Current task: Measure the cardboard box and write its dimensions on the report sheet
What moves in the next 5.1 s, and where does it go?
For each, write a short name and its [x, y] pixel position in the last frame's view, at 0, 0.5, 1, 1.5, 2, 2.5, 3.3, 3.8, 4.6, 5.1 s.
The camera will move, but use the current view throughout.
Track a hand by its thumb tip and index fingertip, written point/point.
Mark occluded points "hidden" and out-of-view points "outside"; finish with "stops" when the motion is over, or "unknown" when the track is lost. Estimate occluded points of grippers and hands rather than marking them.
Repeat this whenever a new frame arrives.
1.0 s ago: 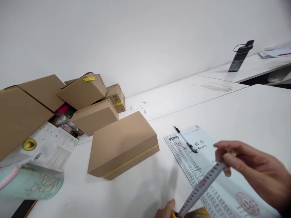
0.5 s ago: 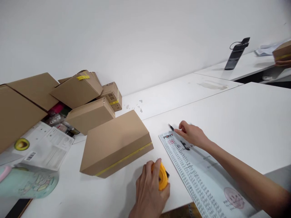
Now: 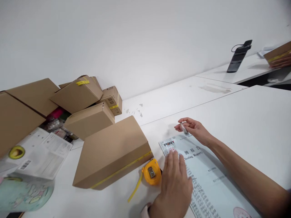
black and clear pen: [183, 128] [190, 133] [189, 123] [190, 129] stops
left hand: [190, 175]/[181, 155] [199, 162]/[182, 145] stops
right hand: [180, 126]/[178, 123] [172, 130]/[174, 134] [175, 128]/[178, 133] [174, 134]/[178, 136] [173, 134]/[180, 139] [173, 134]/[180, 139] [174, 134]/[180, 138] stops

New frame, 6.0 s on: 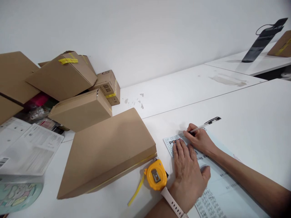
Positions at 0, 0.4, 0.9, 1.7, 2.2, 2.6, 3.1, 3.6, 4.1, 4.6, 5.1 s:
yellow tape measure: [156, 175] [156, 175] [156, 175] [156, 175] [156, 175] [156, 175] [158, 172] [158, 204] [34, 181] [36, 173] [51, 165]
black and clear pen: [202, 125] [204, 126] [203, 126] [202, 125] [202, 125] [206, 140] [191, 155] stops
left hand: [210, 165]/[189, 144] [210, 165]/[189, 144] [210, 165]/[189, 144] [209, 165]/[189, 144] [210, 166]/[189, 144] [210, 166]/[189, 144] [166, 187]/[155, 165] outside/[159, 196] [11, 178]/[36, 171] [29, 161]/[42, 162] [39, 156]/[52, 151]
right hand: [183, 132]/[189, 136] [184, 131]/[190, 135] [184, 131]/[190, 135] [184, 132]/[190, 135] [184, 131]/[190, 135] [188, 128]/[186, 128] [192, 127]/[182, 122] [165, 179]/[169, 195] [140, 114]/[151, 122] [132, 121]/[141, 130] [129, 123]/[133, 134]

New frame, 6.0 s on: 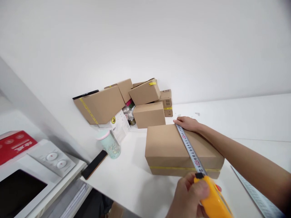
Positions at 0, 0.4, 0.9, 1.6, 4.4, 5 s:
yellow tape measure: [214, 199] [216, 203] [152, 196] [165, 190] hidden [214, 192]
cardboard box with yellow tape stripe: [183, 150] [183, 150] [183, 150] [188, 146] [173, 148] [173, 148]
left hand: [204, 180]/[210, 182] [209, 190]/[211, 184] [151, 198]/[148, 170] [168, 187]/[162, 159] unknown
right hand: [174, 120]/[178, 125] [174, 123]/[182, 125] [223, 120]/[213, 126] [208, 119]/[205, 124] outside/[275, 217] outside/[279, 155]

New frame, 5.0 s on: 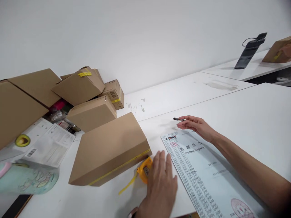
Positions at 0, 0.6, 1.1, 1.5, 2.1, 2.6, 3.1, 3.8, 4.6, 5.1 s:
black and clear pen: [182, 119] [197, 125] [196, 123] [194, 124] [193, 124] [195, 124] stops
left hand: [171, 173]/[168, 155] [202, 158]/[185, 140] stops
right hand: [183, 122]/[178, 121] [177, 124]/[181, 130] [180, 129]/[184, 131] stops

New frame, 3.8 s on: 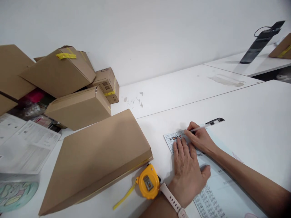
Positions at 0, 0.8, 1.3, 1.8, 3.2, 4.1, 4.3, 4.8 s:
black and clear pen: [204, 126] [205, 125] [205, 125] [205, 125] [206, 124] [205, 137] [193, 140] [199, 145]
left hand: [211, 165]/[190, 142] [211, 164]/[190, 142] [212, 165]/[190, 142] [212, 165]/[190, 142] [212, 165]/[190, 142] [211, 165]/[190, 143] [211, 165]/[194, 144] [161, 194]/[149, 170]
right hand: [185, 131]/[190, 134] [186, 131]/[191, 134] [186, 131]/[191, 133] [186, 131]/[190, 133] [187, 130]/[191, 133] [190, 127]/[188, 126] [193, 127]/[183, 122] [197, 127]/[190, 119]

